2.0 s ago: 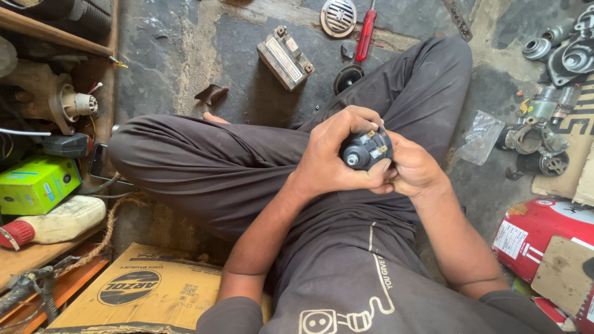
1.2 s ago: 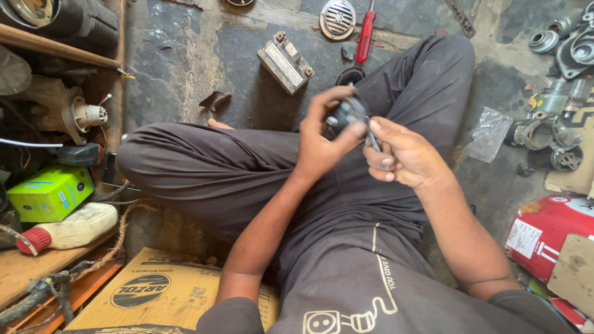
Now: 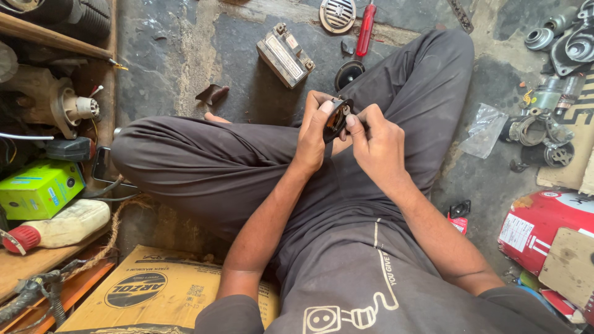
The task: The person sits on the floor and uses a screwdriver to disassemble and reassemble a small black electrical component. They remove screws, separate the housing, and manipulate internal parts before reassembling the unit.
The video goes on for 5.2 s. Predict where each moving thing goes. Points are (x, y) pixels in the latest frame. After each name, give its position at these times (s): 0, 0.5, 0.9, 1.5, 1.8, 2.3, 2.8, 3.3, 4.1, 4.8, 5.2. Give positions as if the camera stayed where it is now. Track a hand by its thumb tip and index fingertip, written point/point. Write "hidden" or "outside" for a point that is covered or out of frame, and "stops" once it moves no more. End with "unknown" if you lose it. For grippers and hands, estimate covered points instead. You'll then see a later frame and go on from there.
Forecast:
round black horn housing: (338, 118) (356, 137) (361, 141) (365, 146) (367, 115) (353, 122) (352, 127) (340, 134) (324, 111) stops
long red-handled screwdriver: (369, 12) (369, 12) (369, 12) (369, 12) (369, 12) (369, 12) (369, 12) (369, 12) (370, 15) (450, 189) (450, 188)
left hand: (327, 105)/(334, 106) (374, 150)/(349, 118) (383, 158)/(353, 123) (383, 164)/(358, 126) (366, 136)/(357, 102) (349, 117)/(347, 106) (348, 118)/(342, 100) (343, 150)/(340, 118) (334, 126)/(332, 115) (337, 122)/(330, 112) (337, 122)/(328, 113)
right hand: (348, 114)/(358, 124) (358, 141)/(367, 137) (364, 146)/(364, 131) (375, 142)/(359, 134) (374, 118)/(376, 129) (355, 125)/(362, 128) (361, 124)/(362, 119) (349, 117)/(351, 126) (370, 12)/(373, 15) (450, 210)/(448, 182) (449, 208)/(446, 181)

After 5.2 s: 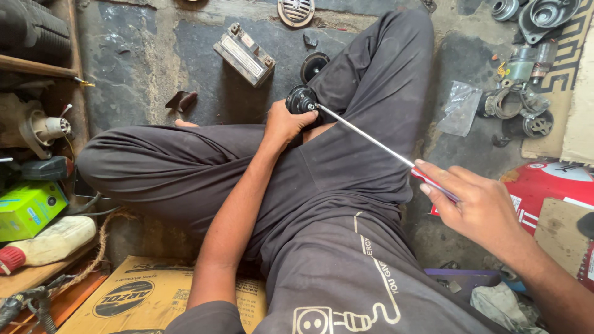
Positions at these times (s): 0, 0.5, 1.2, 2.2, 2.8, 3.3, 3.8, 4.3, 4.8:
long red-handled screwdriver: (415, 168) (420, 144) (410, 141) (409, 143) (417, 143) (410, 143) (422, 147) (417, 156) (417, 155)
right hand: (425, 189)/(419, 162) (461, 168)/(417, 149) (452, 167)/(415, 142) (426, 157)/(420, 140) (431, 151)/(438, 130) (423, 161)/(437, 147) (437, 153)/(445, 145) (431, 153)/(436, 158) (432, 156)/(438, 145)

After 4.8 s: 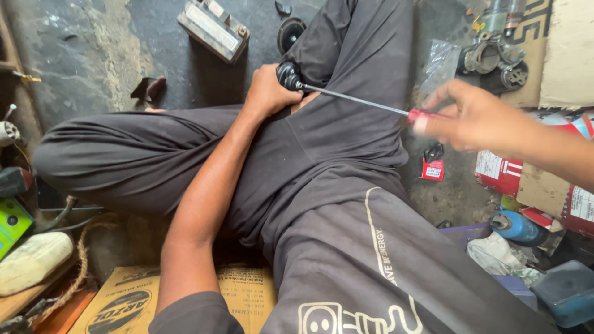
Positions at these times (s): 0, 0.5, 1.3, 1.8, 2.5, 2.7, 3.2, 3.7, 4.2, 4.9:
round black horn housing: (290, 77) (290, 77) (290, 77) (312, 88) (355, 121) (353, 134) (343, 126) (257, 55) (261, 75) (252, 77)
long red-handled screwdriver: (410, 115) (411, 113) (413, 119) (444, 125) (445, 117) (453, 121) (445, 133) (428, 130) (415, 118) (419, 109)
left hand: (300, 92)/(289, 77) (300, 93)/(291, 79) (299, 93)/(290, 80) (294, 82)/(289, 64) (343, 97)/(345, 99) (346, 115)/(346, 110) (334, 106)/(331, 105) (284, 65)/(257, 33) (281, 79)/(261, 67) (273, 79)/(253, 68)
right hand: (423, 116)/(426, 106) (425, 118)/(427, 110) (419, 114)/(418, 124) (435, 136)/(463, 116) (440, 130)/(444, 104) (442, 129)/(452, 101) (454, 140)/(431, 139) (450, 131)/(417, 120) (438, 143)/(435, 105) (432, 131)/(433, 103)

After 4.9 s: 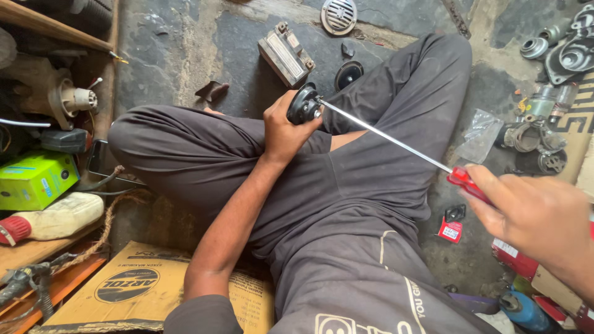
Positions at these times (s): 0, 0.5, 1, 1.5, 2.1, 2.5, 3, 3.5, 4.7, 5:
round black horn housing: (303, 104) (303, 104) (302, 102) (309, 102) (320, 107) (319, 107) (319, 108) (323, 110) (337, 99) (331, 104)
long red-handled screwdriver: (452, 173) (449, 168) (452, 165) (454, 149) (446, 131) (445, 125) (439, 126) (435, 122) (452, 99) (452, 103)
left hand: (322, 110)/(307, 96) (321, 107)/(307, 93) (322, 105)/(305, 90) (329, 106)/(316, 98) (335, 124)/(331, 116) (332, 125)/(328, 116) (331, 127)/(327, 115) (334, 125)/(328, 117) (349, 115)/(342, 102) (343, 121)/(340, 113)
right hand: (461, 197)/(467, 170) (466, 193)/(474, 172) (481, 198)/(473, 166) (506, 181)/(544, 166) (483, 155)/(505, 128) (484, 126)/(513, 115) (478, 137)/(488, 127) (481, 140)/(489, 115) (480, 120)/(480, 90) (413, 93)/(425, 80)

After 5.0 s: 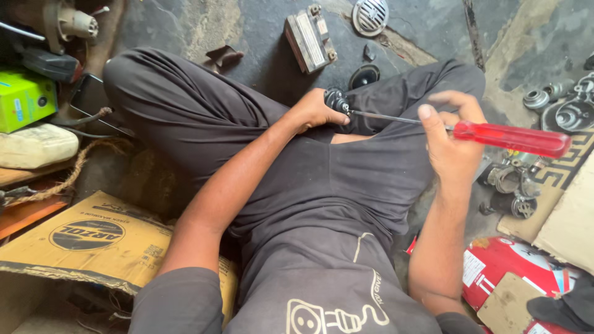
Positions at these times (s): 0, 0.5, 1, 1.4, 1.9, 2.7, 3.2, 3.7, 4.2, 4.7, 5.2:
round black horn housing: (337, 102) (333, 102) (331, 103) (329, 103) (330, 102) (330, 102) (330, 103) (329, 104) (328, 102) (324, 95) (327, 92)
long red-handled screwdriver: (455, 130) (464, 119) (469, 125) (469, 125) (464, 139) (466, 135) (465, 131) (461, 141) (477, 112) (444, 42) (442, 2)
left hand: (345, 123)/(343, 114) (343, 123)/(341, 114) (341, 123)/(338, 114) (340, 124)/(338, 114) (340, 124)/(338, 113) (340, 124)/(339, 115) (340, 124)/(338, 114) (339, 124)/(338, 114) (339, 123)/(337, 113) (337, 112)/(335, 105) (335, 109)/(330, 99)
right hand: (421, 111)/(436, 102) (432, 107)/(440, 105) (437, 116)/(449, 112) (430, 114)/(437, 112) (426, 117)/(442, 111) (430, 110)/(432, 109) (415, 112)/(422, 108) (410, 111)/(411, 111) (428, 107)/(439, 103) (436, 20)/(415, 22) (344, 95)/(349, 88)

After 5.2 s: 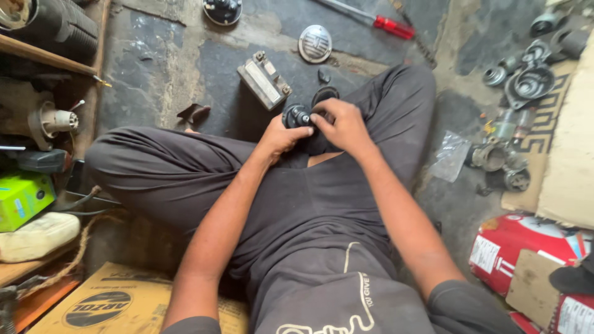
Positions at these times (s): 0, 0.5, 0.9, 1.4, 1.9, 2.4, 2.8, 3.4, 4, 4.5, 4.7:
left hand: (311, 131)/(304, 123) (304, 115)/(301, 126) (307, 116)/(303, 127) (306, 119)/(301, 130) (299, 117)/(296, 126) (301, 118)/(296, 127) (301, 117)/(296, 126) (301, 117)/(297, 126) (305, 117)/(300, 127) (311, 116)/(306, 125) (310, 115)/(307, 124)

